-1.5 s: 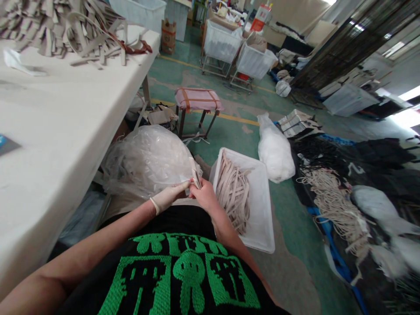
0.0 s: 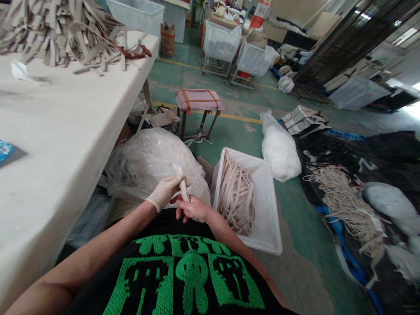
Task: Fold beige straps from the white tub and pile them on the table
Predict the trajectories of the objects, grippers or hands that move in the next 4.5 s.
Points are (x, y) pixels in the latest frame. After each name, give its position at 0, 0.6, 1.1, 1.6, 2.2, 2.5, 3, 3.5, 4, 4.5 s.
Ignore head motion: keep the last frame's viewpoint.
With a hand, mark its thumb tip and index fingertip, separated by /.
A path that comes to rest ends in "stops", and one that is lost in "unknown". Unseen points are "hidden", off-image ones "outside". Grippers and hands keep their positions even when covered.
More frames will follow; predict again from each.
beige strap: (184, 188) (194, 185) (204, 177) (196, 171) (197, 178) (195, 184) (199, 179) (193, 180) (192, 187) (207, 186)
bunch of beige straps: (186, 198) (201, 191) (212, 188) (204, 187) (201, 190) (197, 193) (201, 189) (200, 192) (219, 188) (217, 195)
clear plastic sleeve: (178, 173) (179, 165) (203, 148) (196, 135) (199, 166) (196, 168) (202, 171) (197, 167) (203, 175) (207, 186)
left hand: (183, 176)/(185, 180) (189, 178)/(190, 181) (207, 169)/(205, 169) (198, 158)/(199, 159) (200, 178)/(201, 179) (199, 179)/(198, 180) (200, 179)/(199, 180) (195, 174)/(196, 175) (197, 180)/(199, 184) (202, 179)/(210, 194)
right hand: (174, 202)/(170, 205) (194, 197)/(188, 203) (204, 190)/(199, 199) (199, 189)/(194, 193) (198, 188)/(193, 194) (195, 194)/(191, 200) (197, 190)/(192, 196) (196, 193)/(192, 200) (213, 186)/(208, 180) (206, 195)/(199, 199)

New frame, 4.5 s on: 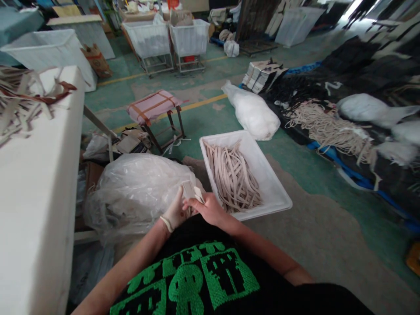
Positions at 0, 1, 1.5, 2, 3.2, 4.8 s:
beige strap: (188, 190) (184, 195) (189, 198) (195, 202) hidden hidden
bunch of beige straps: (199, 194) (199, 179) (212, 166) (212, 170) (269, 149) (180, 179)
clear plastic sleeve: (188, 190) (188, 205) (192, 209) (193, 210) hidden hidden
left hand: (182, 185)/(197, 193) (180, 184)/(193, 187) (201, 200)/(204, 213) (204, 220)/(212, 221) (138, 210)/(139, 210) (165, 201)/(166, 200)
right hand: (186, 201)/(183, 207) (186, 186)/(190, 191) (195, 177)/(194, 174) (193, 187)/(194, 185) (260, 155)/(252, 152) (166, 192)/(168, 197)

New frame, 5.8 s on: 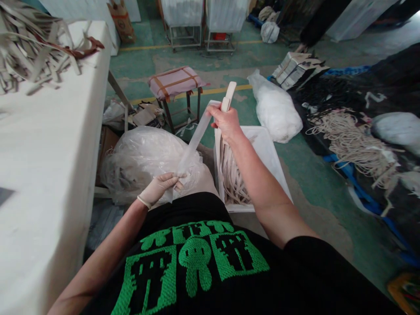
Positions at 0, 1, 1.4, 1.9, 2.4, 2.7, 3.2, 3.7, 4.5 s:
beige strap: hidden hidden (184, 176) (181, 176) (184, 175) (188, 177) (199, 160) (199, 170) (196, 175)
bunch of beige straps: (227, 100) (212, 141) (213, 189) (213, 189) (214, 187) (204, 186) (209, 170) (207, 178) (204, 186)
clear plastic sleeve: (195, 142) (195, 135) (177, 165) (175, 166) (178, 167) (175, 161) (192, 142) (199, 149) (195, 156)
left hand: (180, 180)/(183, 180) (171, 164)/(171, 170) (174, 157)/(175, 162) (177, 159)/(180, 165) (179, 162)/(182, 167) (181, 160)/(183, 163) (200, 158)/(203, 161) (198, 159)/(201, 162) (199, 163)/(201, 165)
right hand: (206, 104)/(207, 110) (198, 137)/(201, 144) (176, 192)/(177, 197) (172, 190)/(176, 197) (179, 183)/(178, 190) (196, 184)/(193, 191) (203, 173)/(198, 180) (201, 177)/(196, 184) (198, 183)/(194, 192)

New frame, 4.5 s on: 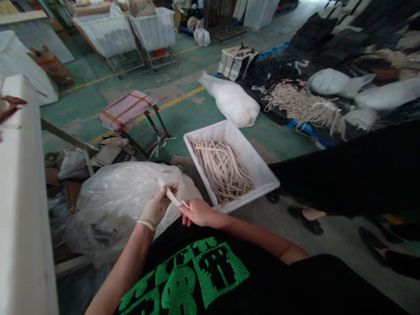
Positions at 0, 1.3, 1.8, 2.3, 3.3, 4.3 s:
beige strap: (173, 198) hidden hidden (197, 213) (174, 196) hidden
bunch of beige straps: (185, 205) hidden hidden (237, 206) (187, 186) hidden
clear plastic sleeve: (164, 179) hidden hidden (186, 203) (176, 206) hidden

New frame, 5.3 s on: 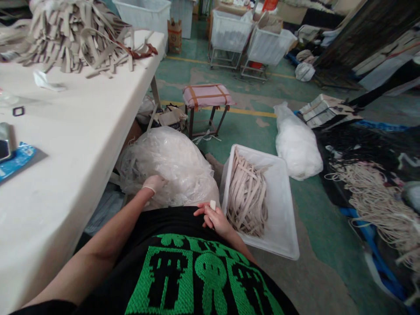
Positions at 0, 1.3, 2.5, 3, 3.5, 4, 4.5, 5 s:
bunch of beige straps: (213, 207) (247, 133) (260, 110) (200, 191) (196, 186) (192, 193) (197, 189) (193, 192)
clear plastic sleeve: hidden (218, 147) (230, 120) (189, 175) (193, 176) (194, 179) stops
left hand: (168, 180)/(164, 186) (199, 187)/(198, 187) (193, 194)/(191, 199) (192, 164)/(188, 171) (197, 168)/(196, 178) stops
right hand: (205, 204)/(198, 207) (230, 117)/(228, 122) (249, 94)/(248, 99) (186, 197)/(187, 203) (180, 198)/(181, 199) (177, 203)/(178, 203) (181, 198)/(182, 199) (177, 203)/(179, 204)

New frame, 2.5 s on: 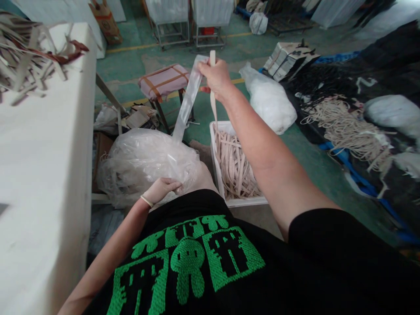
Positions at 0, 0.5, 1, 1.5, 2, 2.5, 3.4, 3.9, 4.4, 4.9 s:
bunch of beige straps: (213, 79) (185, 178) (181, 175) (179, 183) (182, 177) (180, 181) (192, 172) (194, 160) (190, 166) (190, 169)
clear plastic sleeve: (188, 99) (170, 167) (175, 167) (177, 170) (175, 169) (175, 171) (178, 159) (187, 145) (192, 144) (189, 148)
left hand: (181, 184)/(181, 189) (169, 156)/(169, 164) (175, 158)/(178, 168) (176, 159)/(180, 169) (176, 160)/(180, 169) (176, 161)/(178, 169) (185, 161)/(187, 163) (193, 156)/(195, 158) (191, 156)/(192, 157) (191, 157)/(191, 158)
right hand: (195, 65)/(196, 70) (173, 188)/(176, 194) (169, 191)/(170, 192) (167, 197)/(169, 197) (169, 191)/(172, 192) (168, 197)/(170, 198) (194, 180)/(195, 187) (195, 171)/(194, 178) (192, 175)/(191, 182) (194, 179)/(192, 189)

